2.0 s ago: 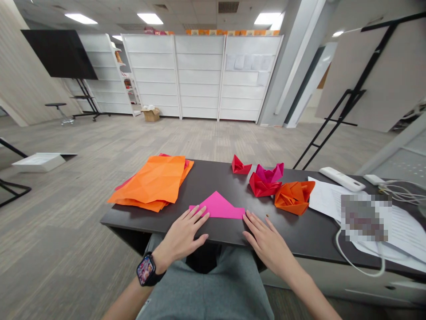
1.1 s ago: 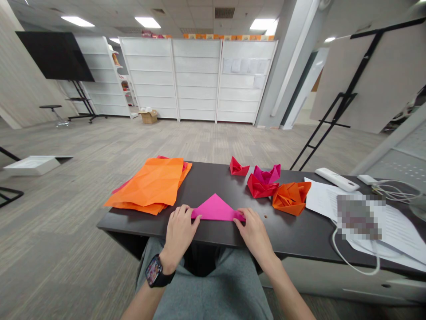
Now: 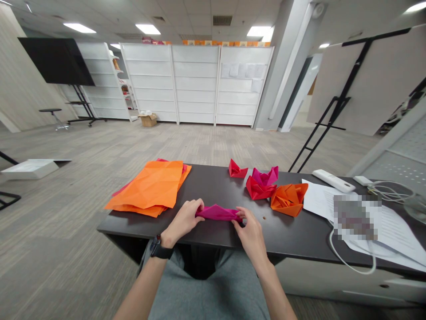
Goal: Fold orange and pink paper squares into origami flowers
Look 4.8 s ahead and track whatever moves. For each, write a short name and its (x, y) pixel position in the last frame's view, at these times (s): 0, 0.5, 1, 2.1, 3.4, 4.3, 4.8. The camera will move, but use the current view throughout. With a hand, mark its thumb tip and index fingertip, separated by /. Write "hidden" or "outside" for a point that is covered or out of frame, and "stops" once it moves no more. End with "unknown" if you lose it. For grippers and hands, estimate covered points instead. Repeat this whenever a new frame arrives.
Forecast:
left hand: (203, 218)/(203, 212) (190, 212)/(187, 202) (193, 212)/(194, 209) (196, 211)/(190, 203) (200, 229)/(202, 214) (204, 232)/(204, 211) (205, 238)/(205, 213)
right hand: (237, 219)/(236, 208) (235, 217)/(235, 214) (235, 218)/(235, 217) (240, 213)/(249, 205) (237, 231)/(234, 219) (244, 229)/(234, 218) (240, 219)/(236, 223)

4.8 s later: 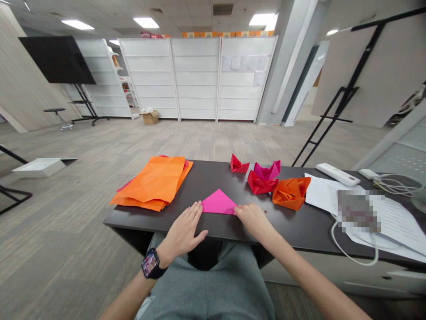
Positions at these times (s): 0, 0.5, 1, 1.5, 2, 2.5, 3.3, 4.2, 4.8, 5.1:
pink folded origami paper: (218, 204) (219, 197) (218, 196) (220, 201) (225, 201) (223, 207) (222, 213) stops
left hand: (207, 231)/(206, 207) (218, 224)/(220, 225) (215, 199)/(215, 201) (211, 199)/(213, 199) (210, 200)/(213, 201) (206, 201)/(212, 198) (203, 214)/(221, 210) (214, 227)/(225, 220) (218, 231)/(228, 212) (219, 224)/(222, 207)
right hand: (242, 213)/(237, 217) (241, 212)/(238, 215) (231, 210)/(228, 215) (228, 198)/(226, 200) (233, 198)/(232, 197) (235, 202)/(223, 193) (237, 213)/(221, 204) (236, 217)/(223, 207) stops

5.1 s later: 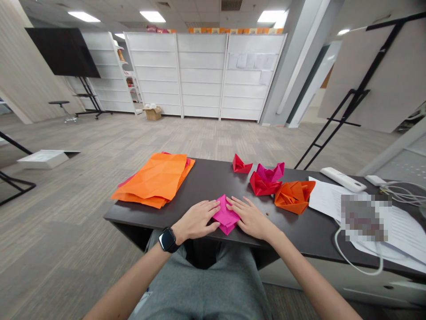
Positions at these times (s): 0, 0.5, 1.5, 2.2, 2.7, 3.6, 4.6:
left hand: (220, 224)/(223, 207) (220, 229)/(225, 212) (220, 244)/(230, 226) (220, 202)/(221, 193) (222, 205)/(222, 194) (226, 198)/(223, 197) (225, 209)/(230, 207)
right hand: (238, 217)/(226, 207) (238, 218)/(226, 204) (240, 219)/(224, 203) (240, 223)/(222, 207) (239, 207)/(230, 200) (229, 197)/(228, 200) (229, 197)/(228, 201)

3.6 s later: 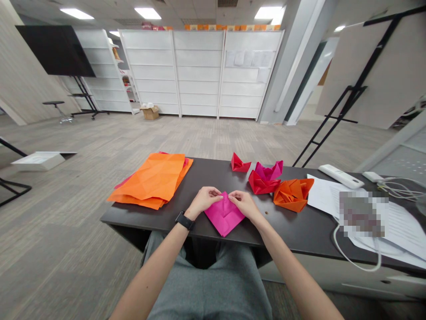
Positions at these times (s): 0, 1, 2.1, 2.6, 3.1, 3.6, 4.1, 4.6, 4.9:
left hand: (224, 198)/(222, 197) (224, 209)/(228, 207) (231, 262)/(232, 228) (213, 225)/(221, 217) (219, 221)/(226, 219) (218, 210)/(220, 212) (217, 198)/(217, 200) (226, 221)/(229, 213) (223, 222)/(227, 208)
right hand: (228, 197)/(227, 200) (228, 197)/(227, 200) (227, 211)/(223, 194) (235, 225)/(226, 215) (237, 221)/(223, 209) (229, 210)/(224, 211) (228, 200)/(223, 198) (228, 200)/(224, 203) (226, 221)/(219, 207)

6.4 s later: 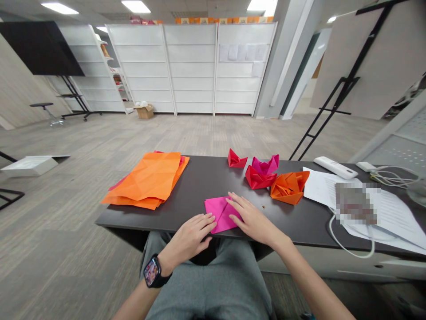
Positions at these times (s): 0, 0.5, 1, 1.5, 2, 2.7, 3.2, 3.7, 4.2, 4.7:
pink folded origami paper: (222, 214) (219, 204) (223, 206) (218, 219) (217, 220) (215, 213) (217, 224) (218, 223) (219, 217) (219, 216)
left hand: (210, 237)/(220, 226) (203, 214)/(202, 225) (217, 226)/(224, 212) (210, 229)/(213, 219) (211, 236)/(215, 229) (208, 221)/(213, 219) (205, 247)/(217, 241) (207, 220)/(208, 203) (210, 209)/(207, 207) (204, 207)/(204, 204)
right hand: (231, 216)/(223, 201) (239, 222)/(243, 201) (233, 211)/(236, 195) (232, 253)/(222, 220) (225, 245)/(222, 223) (229, 221)/(222, 219) (231, 236)/(224, 224) (233, 229)/(233, 205) (230, 212)/(230, 209) (236, 206)/(233, 207)

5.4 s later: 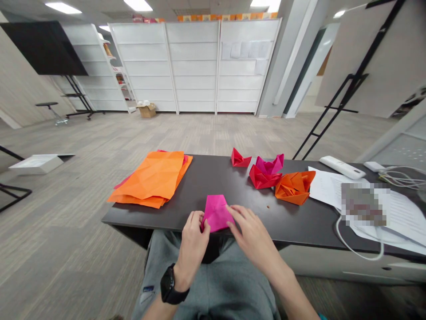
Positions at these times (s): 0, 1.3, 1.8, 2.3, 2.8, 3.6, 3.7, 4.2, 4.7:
pink folded origami paper: (218, 213) (220, 208) (219, 208) (217, 209) (218, 207) (219, 209) (218, 209) (218, 209) (218, 199)
left hand: (204, 221)/(207, 220) (212, 208)/(214, 206) (211, 209)/(214, 203) (209, 210)/(217, 210) (215, 219)/(223, 210) (215, 233)/(220, 215) (208, 231)/(213, 214) (197, 229)/(201, 218) (217, 197)/(214, 197)
right hand: (230, 219)/(223, 205) (231, 208)/(230, 216) (232, 209)/(224, 199) (230, 215)/(221, 204) (229, 217)/(216, 204) (239, 234)/(230, 215) (237, 233)/(228, 216) (231, 219)/(226, 210) (223, 202)/(216, 204)

